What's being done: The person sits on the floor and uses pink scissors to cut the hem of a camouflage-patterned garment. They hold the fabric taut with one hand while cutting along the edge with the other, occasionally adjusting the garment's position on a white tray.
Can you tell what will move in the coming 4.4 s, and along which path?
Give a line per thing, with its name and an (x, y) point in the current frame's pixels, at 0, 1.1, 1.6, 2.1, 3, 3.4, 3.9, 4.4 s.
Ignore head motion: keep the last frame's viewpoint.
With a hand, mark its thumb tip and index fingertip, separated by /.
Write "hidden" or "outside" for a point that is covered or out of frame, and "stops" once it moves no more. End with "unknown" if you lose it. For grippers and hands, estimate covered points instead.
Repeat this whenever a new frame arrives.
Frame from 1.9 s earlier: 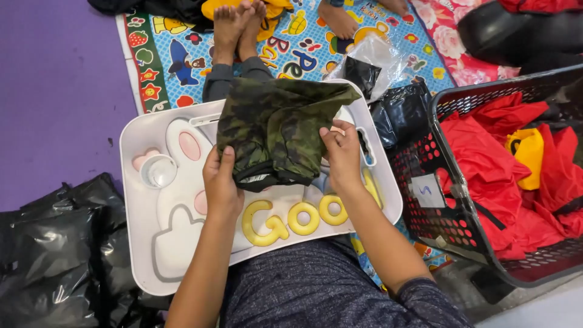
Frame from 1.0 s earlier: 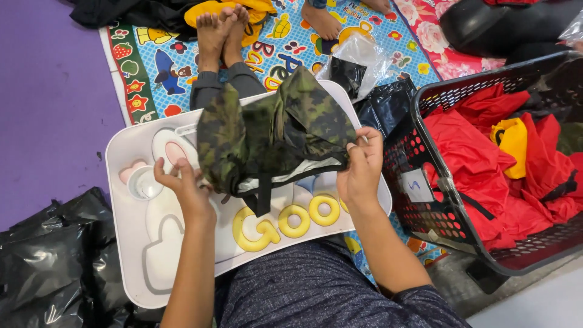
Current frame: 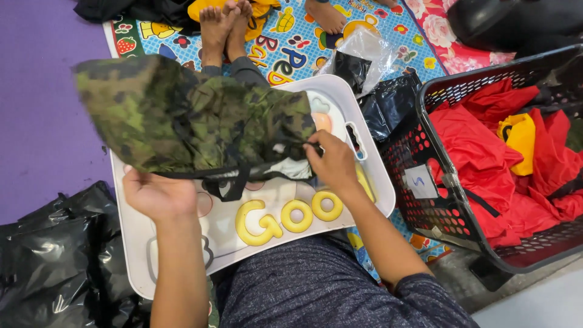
camouflage fabric garment with black hem: (200, 123) (190, 142) (175, 126) (208, 125) (200, 115) (207, 112) (216, 108) (227, 106)
left hand: (134, 166)/(134, 146) (68, 156)/(49, 154) unknown
right hand: (305, 150)/(311, 144) (322, 164)/(332, 119) (349, 92)/(344, 86) (361, 115)/(358, 107) (327, 175)/(333, 156) (328, 177)/(326, 150) (405, 151)/(411, 135) (363, 213)/(373, 198)

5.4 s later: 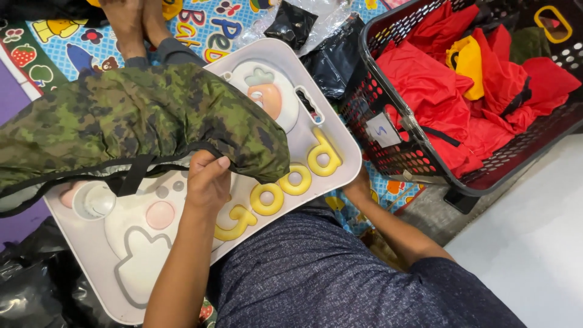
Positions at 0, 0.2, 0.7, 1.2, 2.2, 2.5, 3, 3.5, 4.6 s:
camouflage fabric garment with black hem: (137, 120) (131, 118) (135, 130) (124, 133) (137, 145) (121, 145) (139, 152) (147, 153) (173, 159)
left hand: (224, 161)/(232, 151) (219, 143)/(227, 132) (237, 125)/(238, 134) (219, 137)/(216, 156) (197, 126)/(216, 113) (191, 121)/(210, 110) (198, 125)/(232, 118) (180, 125)/(215, 108) (203, 131)/(249, 120)
right hand: (340, 168)/(345, 158) (362, 148)/(354, 145) (293, 169)/(304, 156) (287, 135)/(279, 132) (295, 114)/(283, 107) (261, 161)/(256, 149) (311, 104)/(295, 124) (368, 86)/(345, 92) (362, 89)/(337, 112)

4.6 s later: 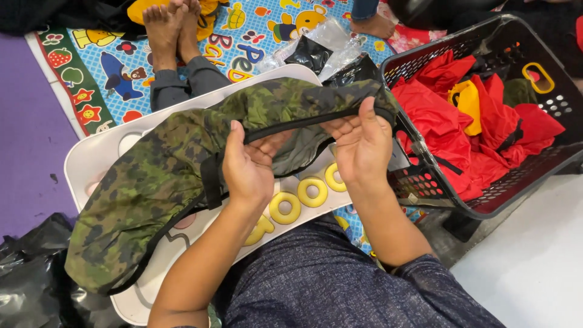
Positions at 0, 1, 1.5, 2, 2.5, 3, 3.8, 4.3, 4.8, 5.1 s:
camouflage fabric garment with black hem: (200, 146) (208, 143) (214, 149) (248, 136) (259, 114) (258, 110) (257, 130) (250, 129) (249, 151) (247, 149)
left hand: (230, 124)/(271, 119) (241, 124)/(281, 119) (282, 136)/(301, 140) (317, 179)/(308, 146) (281, 139)/(282, 130) (239, 116)/(256, 119) (252, 120)/(265, 114) (251, 124)/(253, 121) (245, 128)/(248, 126) (241, 124)/(246, 126)
right hand: (373, 100)/(350, 117) (399, 99)/(370, 101) (306, 138)/(295, 138) (340, 87)/(336, 101) (314, 104)/(318, 112) (305, 102)/(296, 110) (317, 103)/(305, 116) (310, 137)/(299, 164) (251, 135)/(251, 129) (280, 105)/(276, 112)

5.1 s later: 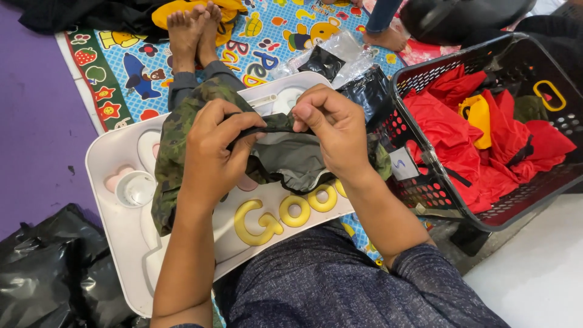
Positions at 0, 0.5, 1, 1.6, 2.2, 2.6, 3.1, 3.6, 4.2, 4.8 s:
camouflage fabric garment with black hem: (264, 146) (264, 149) (265, 148) (271, 137) (259, 134) (270, 137) (260, 142) (257, 150) (255, 149) (254, 146)
pink-handled scissors: hidden hidden hidden hidden hidden hidden hidden (425, 115) (293, 93) (350, 84)
left hand: (261, 122)/(266, 123) (265, 127)/(268, 127) (267, 125)/(269, 127) (259, 122)/(264, 126) (212, 112)/(212, 98) (236, 120)/(237, 107) (243, 123)/(242, 112) (250, 137)/(250, 120) (253, 143)/(259, 126) (247, 117)/(252, 119)
right hand: (297, 106)/(293, 112) (277, 122)/(277, 125) (277, 121)/(277, 122) (303, 125)/(303, 122) (396, 167)/(395, 167) (361, 209)/(366, 204) (381, 194)/(376, 186) (398, 145)/(410, 137) (275, 134)/(291, 122) (309, 137)/(329, 122)

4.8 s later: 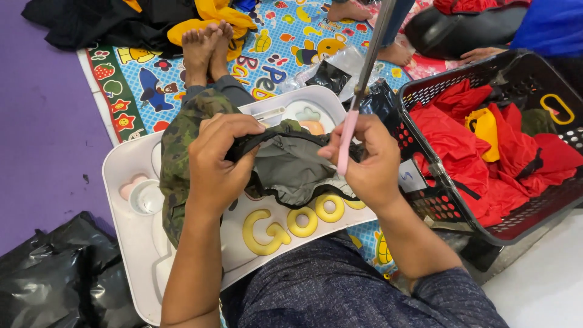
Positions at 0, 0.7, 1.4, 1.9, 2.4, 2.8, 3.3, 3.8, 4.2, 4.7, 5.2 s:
camouflage fabric garment with black hem: (264, 155) (255, 163) (257, 168) (257, 169) (252, 174) (252, 180) stops
pink-handled scissors: (357, 98) (357, 154) (337, 170) (338, 168) (336, 171) (330, 172) (329, 173) (337, 170) (364, 159) (333, 165) (333, 166)
left hand: (258, 127)/(264, 129) (256, 136)/(259, 152) (262, 150)/(262, 164) (264, 148)/(262, 158) (267, 154)/(255, 151) (264, 161)/(257, 152) (272, 164)/(255, 153) (270, 161)/(257, 150) (264, 154)/(254, 148) (270, 158)/(253, 146) (272, 159)/(252, 143)
right hand: (316, 148)/(336, 133) (368, 178)/(381, 161) (367, 187)/(361, 176) (363, 184)/(361, 179) (360, 194)/(359, 179) (357, 193)/(354, 183) (351, 196)/(353, 189) (349, 203)/(354, 187) (361, 205)/(375, 171) (360, 191)/(359, 171) (358, 187)/(361, 175)

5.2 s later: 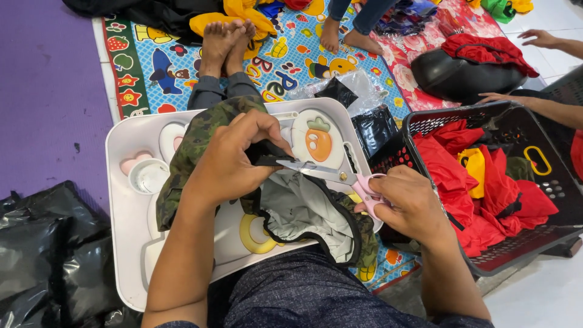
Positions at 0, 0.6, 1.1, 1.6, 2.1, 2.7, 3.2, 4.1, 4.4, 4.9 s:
camouflage fabric garment with black hem: (269, 178) (270, 175) (274, 174) (275, 177) (276, 176) (276, 169) (276, 166) (273, 154) stops
pink-handled scissors: (343, 176) (383, 185) (368, 164) (348, 155) (354, 153) (350, 155) (349, 157) (340, 169) (338, 169) (349, 165)
left hand: (293, 159)/(279, 140) (281, 147)/(281, 133) (277, 137)/(276, 132) (276, 134)/(284, 140) (281, 135)/(288, 138) (283, 134)/(291, 128) (284, 132)/(291, 128) (285, 140)/(287, 123) (285, 140)/(284, 126) (281, 127)/(287, 126)
right hand: (364, 199)/(368, 188) (393, 199)/(417, 176) (392, 178)/(407, 159) (371, 177)/(379, 163) (383, 175)/(384, 165) (367, 189)/(375, 170) (365, 196)/(373, 177) (360, 216)/(362, 189) (355, 216)/(359, 194) (345, 209)/(361, 190)

